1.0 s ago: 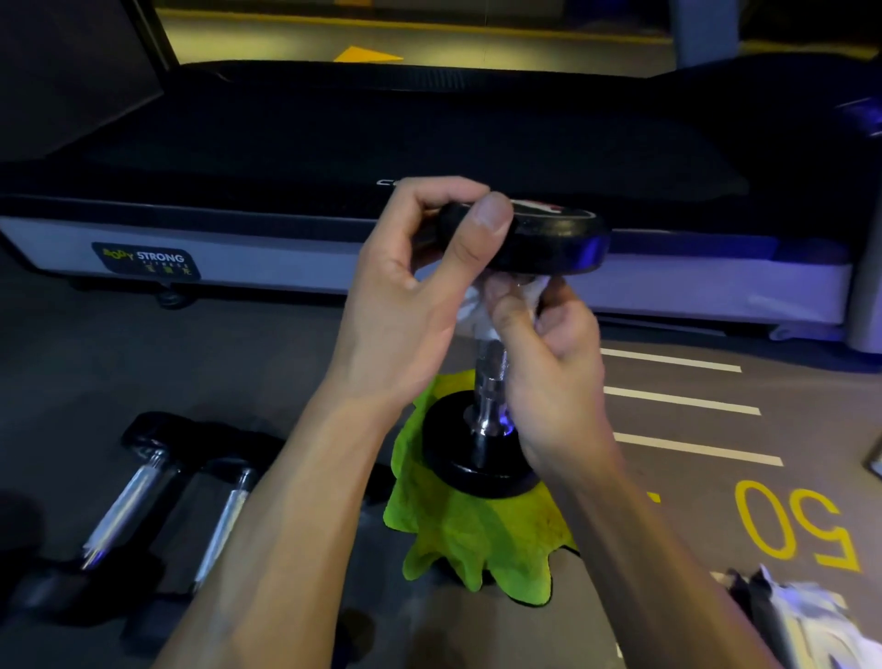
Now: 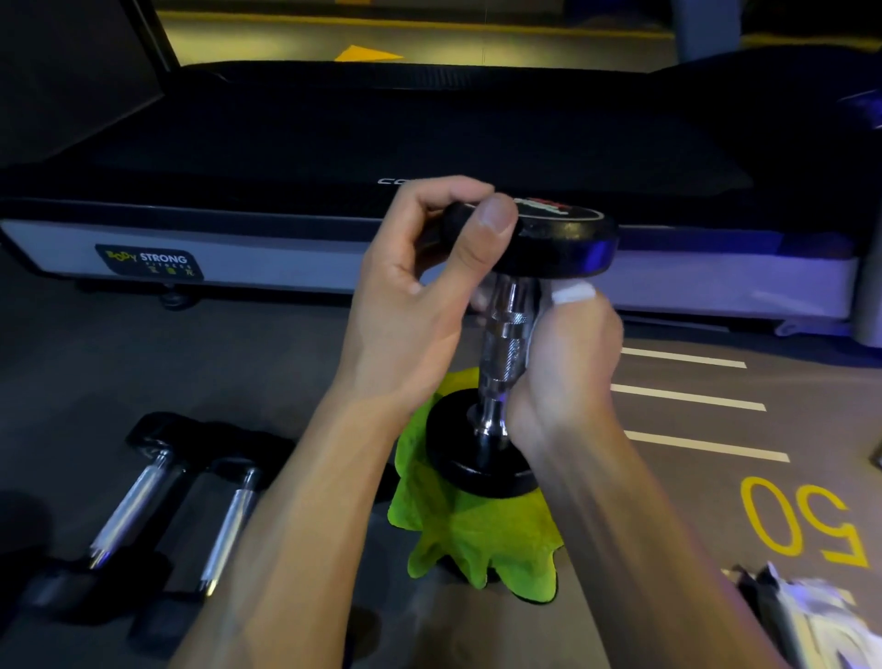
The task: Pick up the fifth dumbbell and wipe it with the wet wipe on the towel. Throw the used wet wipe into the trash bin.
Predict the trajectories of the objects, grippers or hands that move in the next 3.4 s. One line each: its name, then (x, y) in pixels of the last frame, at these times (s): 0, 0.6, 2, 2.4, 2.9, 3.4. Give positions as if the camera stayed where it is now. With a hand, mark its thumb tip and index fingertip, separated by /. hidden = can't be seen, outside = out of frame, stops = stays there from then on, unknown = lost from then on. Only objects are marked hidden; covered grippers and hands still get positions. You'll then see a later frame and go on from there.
black dumbbell with chrome handle: (504, 352) (474, 346) outside outside outside hidden
white wet wipe: (568, 292) (466, 375) outside outside outside outside
left hand: (504, 207)/(494, 204) (435, 214)/(441, 194) outside outside outside outside
right hand: (523, 266)/(507, 272) (483, 369)/(472, 391) outside outside outside (57, 658)/(7, 662)

